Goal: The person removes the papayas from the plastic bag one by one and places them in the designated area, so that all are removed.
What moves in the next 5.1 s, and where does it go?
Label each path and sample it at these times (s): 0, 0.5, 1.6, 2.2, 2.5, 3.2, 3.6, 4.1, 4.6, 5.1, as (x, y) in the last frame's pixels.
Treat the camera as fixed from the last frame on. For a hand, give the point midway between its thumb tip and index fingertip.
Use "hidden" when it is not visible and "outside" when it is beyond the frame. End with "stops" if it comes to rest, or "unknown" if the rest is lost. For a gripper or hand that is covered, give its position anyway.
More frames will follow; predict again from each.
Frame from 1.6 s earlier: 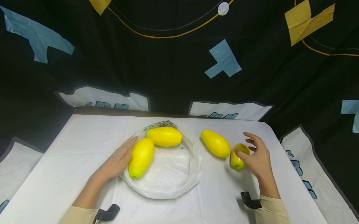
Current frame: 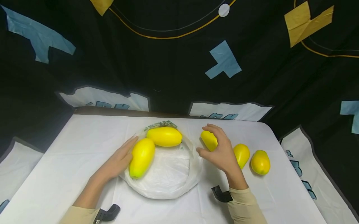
right hand: (195, 138) (188, 137) (159, 143) (147, 149) (144, 151) (135, 158) (131, 158) (133, 159) (137, 160) (142, 159)

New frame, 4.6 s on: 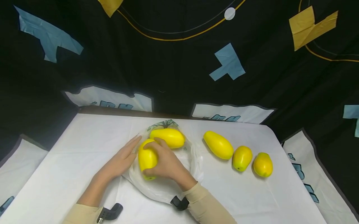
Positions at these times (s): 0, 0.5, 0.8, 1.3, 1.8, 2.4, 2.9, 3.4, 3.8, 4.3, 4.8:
large yellow papaya with green tip: (149, 159) (153, 158) (158, 157) (166, 156) (174, 158) (184, 160) (190, 162) (198, 164) (203, 166) (208, 169) (213, 173)
right hand: (141, 160) (146, 159) (150, 157) (158, 157) (165, 160) (175, 162) (181, 164) (189, 166) (193, 168) (199, 170) (203, 174)

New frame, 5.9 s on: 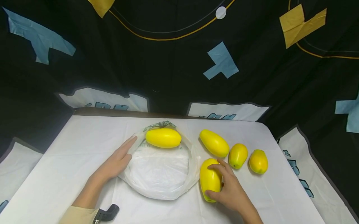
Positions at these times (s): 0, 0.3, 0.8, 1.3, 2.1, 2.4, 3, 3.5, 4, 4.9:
right hand: (202, 179) (202, 178) (202, 175) (206, 165) (195, 148) (190, 144) (182, 138) (173, 135) (166, 134) (155, 135)

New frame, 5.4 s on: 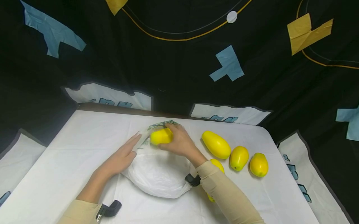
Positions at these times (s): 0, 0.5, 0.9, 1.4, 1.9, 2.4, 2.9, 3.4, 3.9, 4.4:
large yellow papaya: (165, 137) (166, 146) (168, 148) (170, 149) (171, 150) (171, 151) (177, 150) (189, 149) (205, 149) (221, 154)
right hand: (158, 134) (159, 139) (160, 142) (161, 141) (161, 145) (160, 148) (166, 148) (178, 147) (195, 149) (212, 153)

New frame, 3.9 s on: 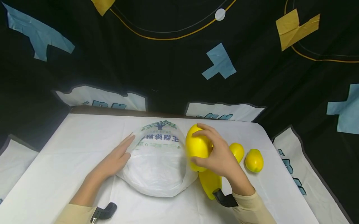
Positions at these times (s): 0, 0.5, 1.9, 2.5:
large yellow papaya: (198, 147) (214, 152) (235, 165) (233, 174)
right hand: (188, 147) (205, 151) (225, 163) (224, 171)

